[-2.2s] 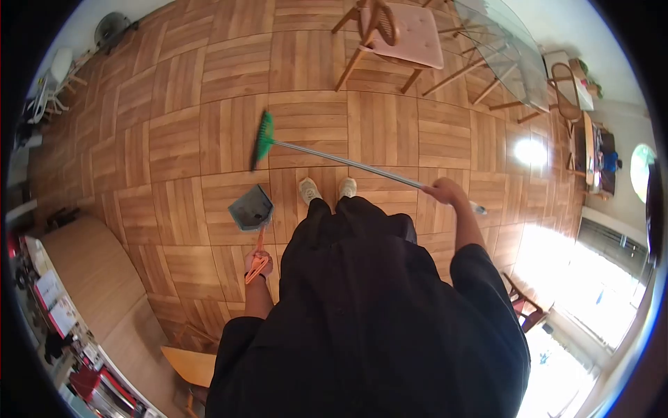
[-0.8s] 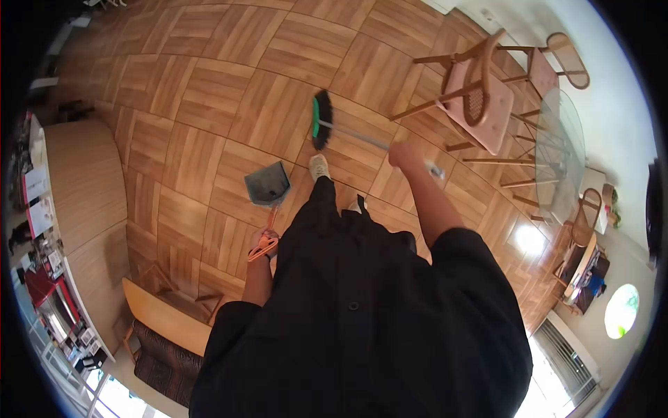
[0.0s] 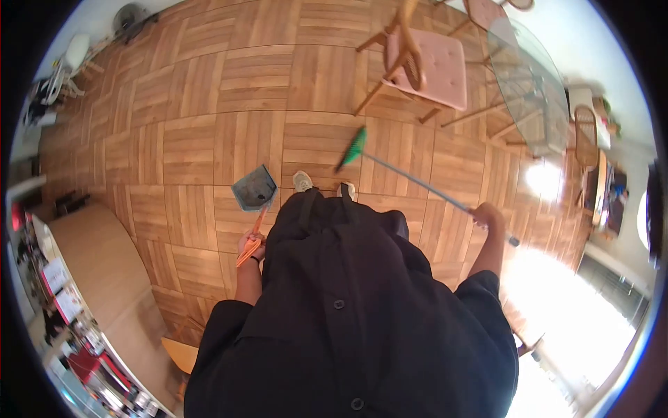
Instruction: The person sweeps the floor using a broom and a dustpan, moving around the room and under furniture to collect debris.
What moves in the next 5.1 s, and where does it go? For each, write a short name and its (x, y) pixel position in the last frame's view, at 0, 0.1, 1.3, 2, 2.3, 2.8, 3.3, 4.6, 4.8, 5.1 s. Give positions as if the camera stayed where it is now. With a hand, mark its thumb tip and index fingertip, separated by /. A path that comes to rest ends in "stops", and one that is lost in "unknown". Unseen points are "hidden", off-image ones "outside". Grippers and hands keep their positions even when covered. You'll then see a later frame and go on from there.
green broom with metal handle: (420, 182) (460, 191) (254, 96) (336, 29) (306, 14) outside outside outside outside outside
gray dustpan with orange handle: (258, 200) (267, 189) (199, 162) (217, 120) (234, 107) (253, 101) (248, 36) outside outside outside
left hand: (250, 227)/(255, 230) (253, 223)/(256, 226) (198, 184)/(199, 186) (207, 145)/(210, 145) (228, 145)/(231, 146) (244, 116)/(247, 116) (232, 53)/(232, 52) outside outside outside
right hand: (468, 211)/(477, 220) (486, 212)/(491, 215) (281, 95)/(288, 93) (358, 34)/(363, 35) (326, 15)/(329, 18) outside outside outside outside outside

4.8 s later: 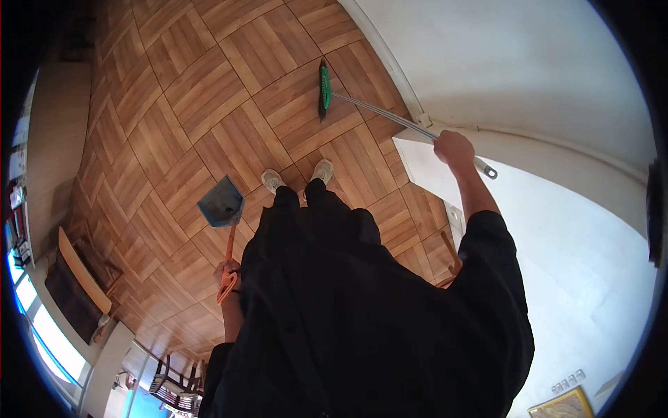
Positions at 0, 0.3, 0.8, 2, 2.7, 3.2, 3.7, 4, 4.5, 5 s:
green broom with metal handle: (392, 117) (368, 113) (322, 135) (299, 20) (342, 41) (267, 111) (317, 116) (241, 98) (238, 218) (211, 140)
gray dustpan with orange handle: (225, 214) (231, 219) (219, 215) (267, 194) (253, 212) (296, 255) (301, 250) (282, 260) (306, 263) (299, 234)
left hand: (224, 259)/(227, 260) (226, 255)/(230, 255) (222, 246)/(226, 245) (268, 234)/(272, 232) (286, 251)/(290, 252) (331, 268)/(333, 268) (325, 267)/(323, 259) (316, 273)/(319, 271) (337, 268)/(339, 265) (326, 241)/(326, 236)
right hand: (440, 142)/(443, 145) (397, 132)/(399, 137) (378, 164)/(395, 163) (357, 19)/(371, 23) (385, 43)/(398, 42) (324, 103)/(342, 109) (358, 119)/(366, 125) (272, 98)/(283, 95) (254, 178)/(260, 162) (201, 94)/(202, 79)

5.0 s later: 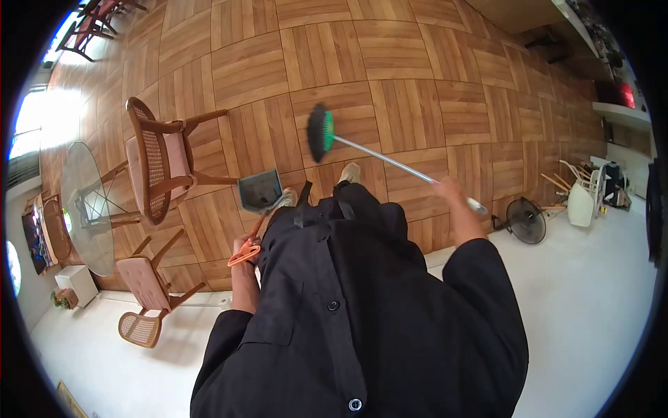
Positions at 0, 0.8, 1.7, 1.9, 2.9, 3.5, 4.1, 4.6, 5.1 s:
green broom with metal handle: (388, 160) (388, 78) (421, 55) (410, 33) (410, 29) (443, 8) outside (444, 5) outside
gray dustpan with orange handle: (263, 203) (279, 162) (230, 85) (233, 81) (274, 28) outside outside outside outside
left hand: (251, 232)/(255, 232) (267, 179)/(272, 180) (221, 107)/(226, 107) (223, 104)/(226, 104) (253, 36)/(259, 36) outside outside outside outside
right hand: (433, 183)/(443, 186) (422, 95)/(430, 105) (451, 69)/(463, 77) (444, 46)/(457, 56) (445, 52)/(452, 65) (469, 29)/(473, 41) outside (467, 15)/(474, 25) outside

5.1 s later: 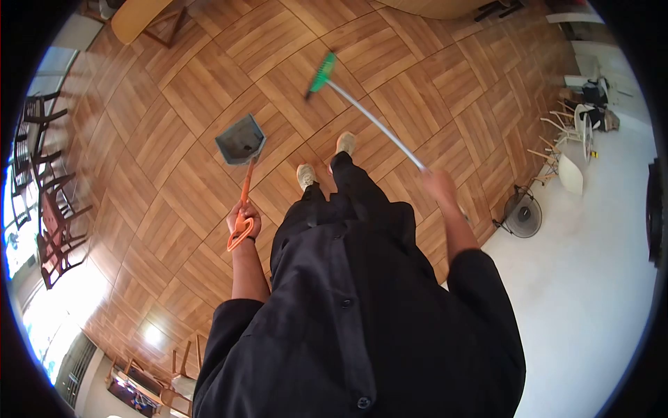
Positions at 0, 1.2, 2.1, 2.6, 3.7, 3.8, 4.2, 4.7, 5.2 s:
green broom with metal handle: (384, 130) (470, 178) (421, 198) (448, 230) (431, 158) (436, 166) (438, 223) (449, 164) (468, 183)
gray dustpan with orange handle: (245, 154) (365, 76) (390, 86) (392, 116) (446, 80) (450, 80) (443, 94) (440, 88) (439, 74)
left hand: (239, 201)/(245, 200) (331, 93)/(338, 97) (353, 85)/(354, 92) (360, 114)/(356, 116) (426, 64)/(425, 62) (430, 68)/(431, 64) (426, 79)/(424, 78) (422, 76)/(421, 73) (421, 64)/(418, 62)
right hand: (425, 170)/(430, 181) (484, 221)/(481, 231) (407, 225)/(400, 234) (432, 253)/(424, 256) (416, 173)/(409, 166) (418, 182)/(409, 176) (429, 238)/(421, 243) (444, 185)/(438, 191) (465, 211)/(455, 222)

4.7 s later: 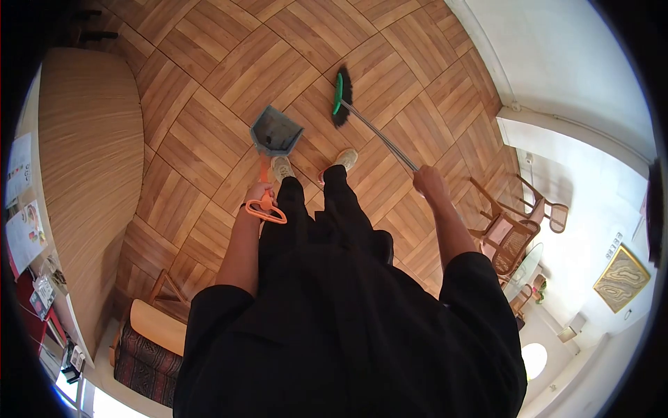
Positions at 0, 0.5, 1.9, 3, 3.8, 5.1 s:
green broom with metal handle: (386, 141) (417, 125) (411, 151) (406, 165) (396, 192) (360, 209)
gray dustpan with orange handle: (272, 143) (253, 150) (308, 139) (303, 142) (297, 148) (285, 148)
left hand: (270, 181)/(270, 187) (256, 188)/(256, 193) (306, 166)/(306, 170) (306, 160)/(306, 164) (298, 166)/(298, 169) (280, 164)/(279, 171)
right hand: (419, 173)/(423, 177) (457, 172)/(464, 184) (427, 194)/(425, 213) (415, 217)/(421, 218) (414, 250)/(419, 249) (387, 257)/(392, 257)

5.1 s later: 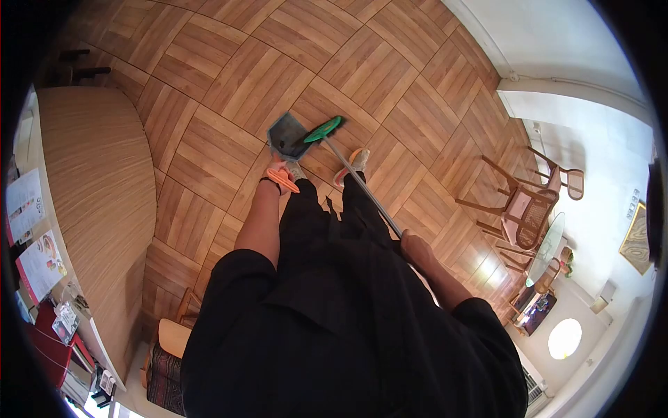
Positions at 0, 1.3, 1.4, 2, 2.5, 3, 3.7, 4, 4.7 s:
green broom with metal handle: (369, 194) (331, 177) (321, 160) (265, 193) (261, 210) (351, 145) (461, 148) (372, 107) (170, 146)
gray dustpan with orange handle: (286, 145) (256, 167) (249, 172) (227, 210) (231, 222) (246, 248) (274, 216) (258, 209) (201, 241)
left hand: (284, 162)/(284, 168) (248, 193)/(246, 198) (244, 204)/(242, 210) (234, 225)/(235, 226) (242, 241)/(242, 242) (267, 264)/(271, 271) (286, 252)/(287, 250) (272, 246)/(273, 241) (237, 259)/(242, 261)
right hand: (404, 240)/(409, 239) (370, 228)/(380, 224) (355, 204)/(368, 204) (310, 216)/(317, 210) (317, 228)/(325, 226) (397, 165)/(413, 164) (486, 159)/(492, 157) (424, 119)/(435, 119) (188, 99)/(201, 87)

